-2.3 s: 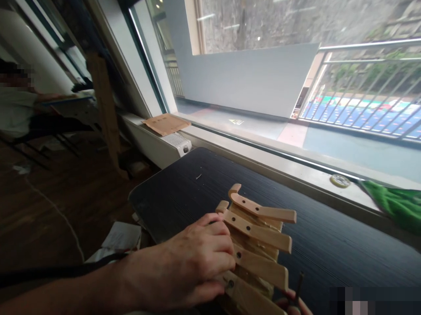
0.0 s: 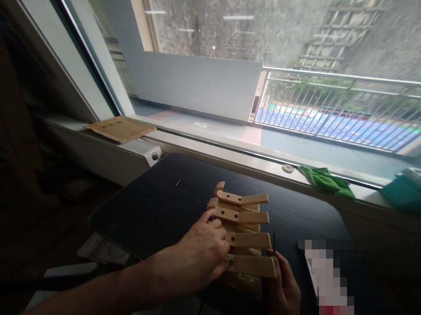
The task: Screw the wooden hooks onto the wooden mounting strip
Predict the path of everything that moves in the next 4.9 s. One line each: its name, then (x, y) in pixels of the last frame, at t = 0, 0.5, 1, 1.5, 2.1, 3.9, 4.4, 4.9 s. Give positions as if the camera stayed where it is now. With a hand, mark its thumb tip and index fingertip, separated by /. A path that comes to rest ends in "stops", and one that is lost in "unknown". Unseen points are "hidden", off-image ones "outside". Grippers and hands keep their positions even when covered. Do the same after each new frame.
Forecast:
black-handled screwdriver: (274, 249) (279, 249) (283, 249) (265, 293) (262, 286) hidden hidden (252, 253)
wooden mounting strip with hooks: (242, 236) (236, 233) (241, 235) (239, 237) (239, 237) (235, 241) (236, 243) (238, 239)
left hand: (235, 264)/(231, 259) (182, 266)/(206, 242) (227, 268)/(236, 258) (233, 268)/(233, 266) (232, 265)/(232, 267) (234, 261)/(241, 258) (235, 263)/(233, 269) (235, 262)/(235, 271)

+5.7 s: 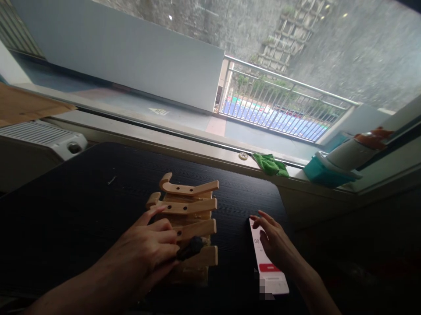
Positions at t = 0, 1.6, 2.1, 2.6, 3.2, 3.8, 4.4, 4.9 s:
black-handled screwdriver: (190, 249) (172, 266) hidden hidden hidden hidden hidden hidden
wooden mounting strip with hooks: (186, 227) (182, 229) (176, 233) (176, 234) (176, 234) (173, 232) (176, 234) (177, 233)
left hand: (184, 254)/(183, 268) (179, 263)/(182, 267) (179, 264)/(182, 262) (178, 264)/(173, 269) (177, 264)/(180, 263) (176, 263)/(180, 261) (178, 265)/(181, 267) (178, 266)/(178, 266)
right hand: (266, 234)/(253, 230) (162, 300)/(159, 263) unknown

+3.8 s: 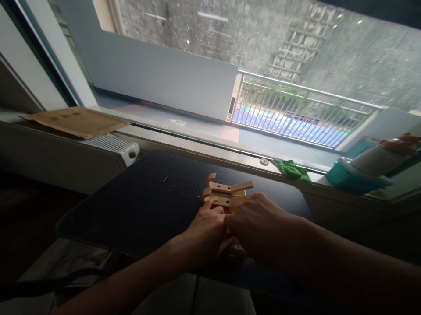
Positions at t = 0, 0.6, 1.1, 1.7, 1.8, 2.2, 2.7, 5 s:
left hand: (232, 237)/(233, 237) (234, 239)/(235, 241) (233, 240)/(233, 241) (233, 241)/(232, 241) (234, 240)/(233, 242) (231, 237)/(234, 240) (220, 240)/(231, 228) (207, 245)/(208, 232)

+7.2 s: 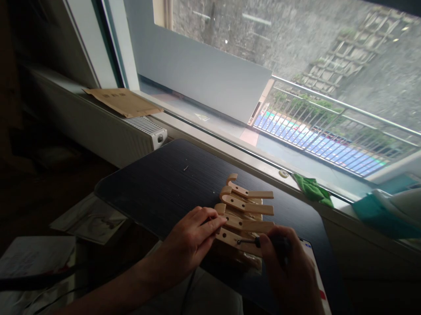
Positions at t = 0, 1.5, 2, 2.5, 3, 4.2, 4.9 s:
black-handled screwdriver: (263, 242) (252, 235) (254, 239) (254, 241) (251, 237) (256, 239) (259, 239)
wooden mounting strip with hooks: (241, 224) (241, 227) (241, 233) (241, 230) (240, 225) (242, 230) (243, 231)
left hand: (212, 232)/(231, 220) (238, 244)/(237, 245) (242, 247)/(235, 246) (244, 248)/(234, 243) (247, 244)/(232, 237) (241, 251)/(235, 246) (240, 250)/(235, 248)
right hand: (265, 236)/(268, 239) (255, 237)/(253, 233) (258, 237)/(254, 227) (258, 232)/(257, 226) (256, 226)/(255, 222) (258, 238)/(257, 230) (258, 243)/(258, 234)

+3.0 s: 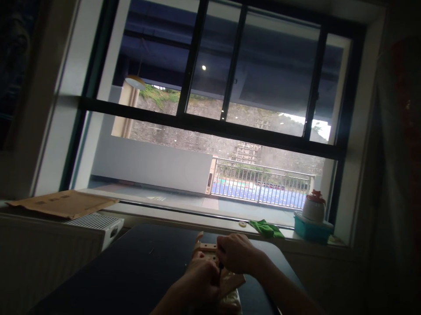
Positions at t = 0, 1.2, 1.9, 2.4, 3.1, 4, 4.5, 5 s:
black-handled screwdriver: (221, 264) (224, 262) (225, 260) (224, 264) (228, 264) outside (233, 309) (237, 314)
left hand: (225, 289)/(213, 293) (221, 295)/(216, 296) (220, 294)/(216, 296) (221, 294)/(217, 296) (221, 296)/(217, 292) (219, 301)/(222, 281) (220, 300)/(222, 280) (218, 303)/(216, 294)
right hand: (220, 250)/(221, 253) (223, 258)/(224, 257) (224, 261)/(224, 259) (224, 258)/(224, 259) (229, 260)/(231, 265) outside/(224, 302) outside/(224, 300) unknown

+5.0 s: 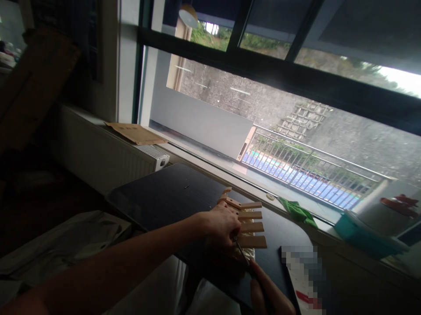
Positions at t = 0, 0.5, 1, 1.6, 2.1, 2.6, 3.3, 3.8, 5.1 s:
black-handled screwdriver: (249, 265) (252, 271) (253, 268) (255, 261) (258, 250) (257, 234) (248, 230) (246, 228) (248, 221)
left hand: (233, 247)/(232, 240) (232, 248)/(232, 240) (233, 248)/(232, 240) (233, 247)/(231, 241) (235, 247)/(231, 242) (236, 249)/(231, 242) (234, 247)/(232, 241) (236, 247)/(233, 240) (237, 240)/(237, 239)

